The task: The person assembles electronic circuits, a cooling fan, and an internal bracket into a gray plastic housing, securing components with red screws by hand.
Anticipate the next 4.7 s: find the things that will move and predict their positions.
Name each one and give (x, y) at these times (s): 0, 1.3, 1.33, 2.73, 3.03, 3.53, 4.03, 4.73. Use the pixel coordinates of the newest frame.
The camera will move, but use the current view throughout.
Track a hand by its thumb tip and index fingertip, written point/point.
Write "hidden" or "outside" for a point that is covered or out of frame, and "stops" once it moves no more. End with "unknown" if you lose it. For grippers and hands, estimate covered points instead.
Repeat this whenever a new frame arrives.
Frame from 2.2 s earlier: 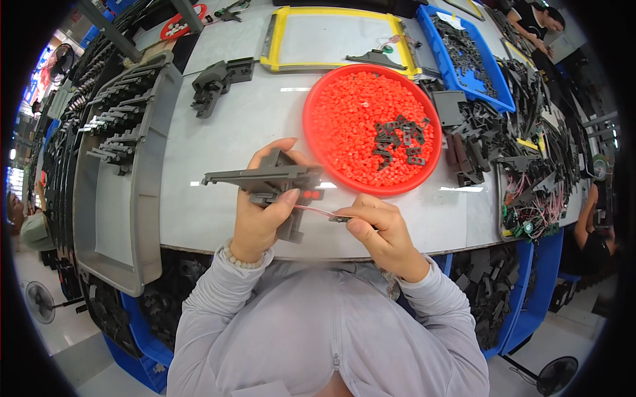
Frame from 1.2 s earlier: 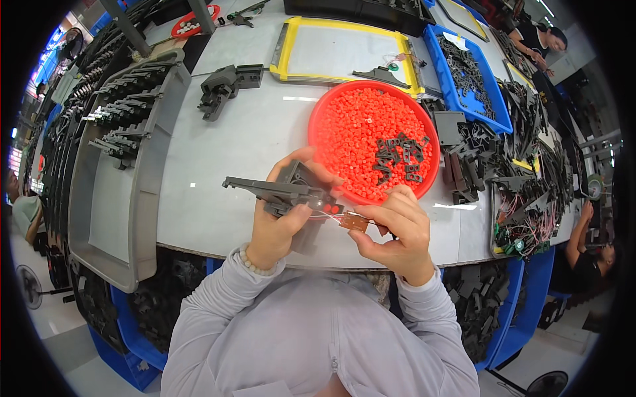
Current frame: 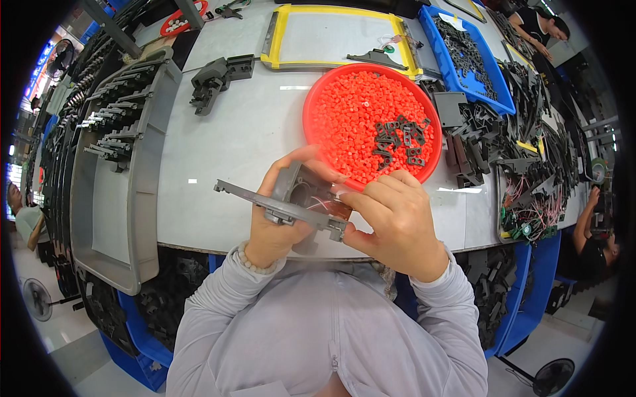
gray plastic housing with long rail: (295, 203) (302, 207) (302, 206) (301, 202) (306, 197) (318, 199) (311, 188) (298, 181)
wired circuit board with green speaker and switch: (334, 207) (320, 200) (320, 200) (373, 205) (374, 206) (342, 222) (338, 213) hidden
left hand: (316, 224)/(309, 145) (329, 233)/(308, 148) (328, 233)/(309, 148) (324, 221)/(313, 151) (327, 213)/(321, 152) (310, 223)/(348, 176) (322, 201)/(345, 175) (316, 182)/(321, 153)
right hand: (345, 213)/(350, 198) (334, 217)/(346, 199) (335, 218)/(346, 198) (383, 204)/(378, 188) (350, 266)/(341, 256) (335, 222)/(335, 213) (337, 204)/(340, 193) (320, 215)/(315, 207)

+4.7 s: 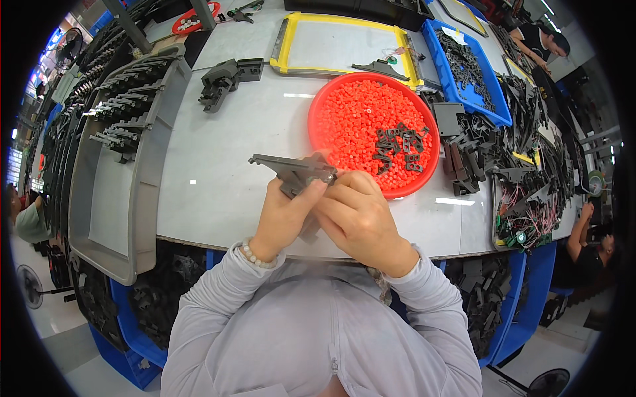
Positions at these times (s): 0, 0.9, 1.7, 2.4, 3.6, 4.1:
gray plastic housing with long rail: (301, 179) (300, 189) (310, 192) (300, 193) (316, 196) (320, 192)
wired circuit board with green speaker and switch: hidden (326, 191) (325, 191) (307, 194) (326, 190) (328, 185)
left hand: (319, 179)/(325, 154) (310, 178)/(311, 146) (320, 183)/(318, 157) (306, 182)/(306, 156) (323, 185)/(326, 161) (331, 182)/(330, 157)
right hand: (321, 212)/(317, 203) (375, 204)/(373, 212) (335, 218)/(333, 227) (318, 221)/(307, 197) (343, 232)/(341, 200) (350, 225)/(347, 194)

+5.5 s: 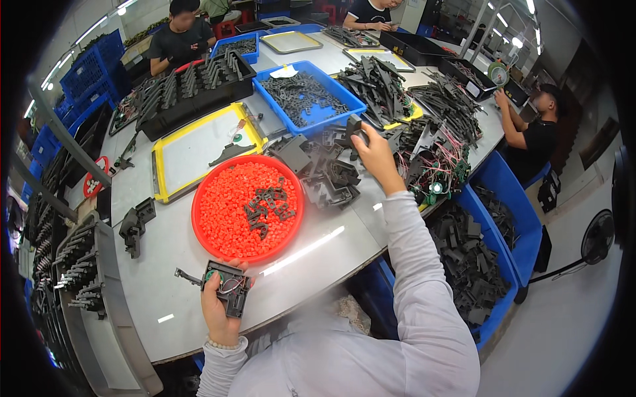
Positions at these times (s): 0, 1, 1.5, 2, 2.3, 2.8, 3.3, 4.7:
gray plastic housing with long rail: (224, 286) (232, 285) (229, 289) (220, 292) (219, 289) (220, 285) (203, 286) (207, 292)
gray plastic cover: (355, 129) (311, 243) (325, 243) (249, 281) (238, 287) (240, 287) (222, 288) (220, 290)
left hand: (214, 274)/(220, 259) (219, 273)/(229, 257) (216, 277)/(224, 258) (184, 301)/(221, 259) (190, 298)/(224, 259) (196, 295)/(224, 257) (184, 296)/(214, 258) (198, 287)/(206, 255)
right hand: (352, 141)/(358, 127) (310, 248)/(314, 219) (325, 246)/(322, 222) (262, 291)/(234, 261) (252, 296)/(221, 269) (252, 296)/(224, 266) (251, 323)/(230, 260) (229, 289)/(228, 273)

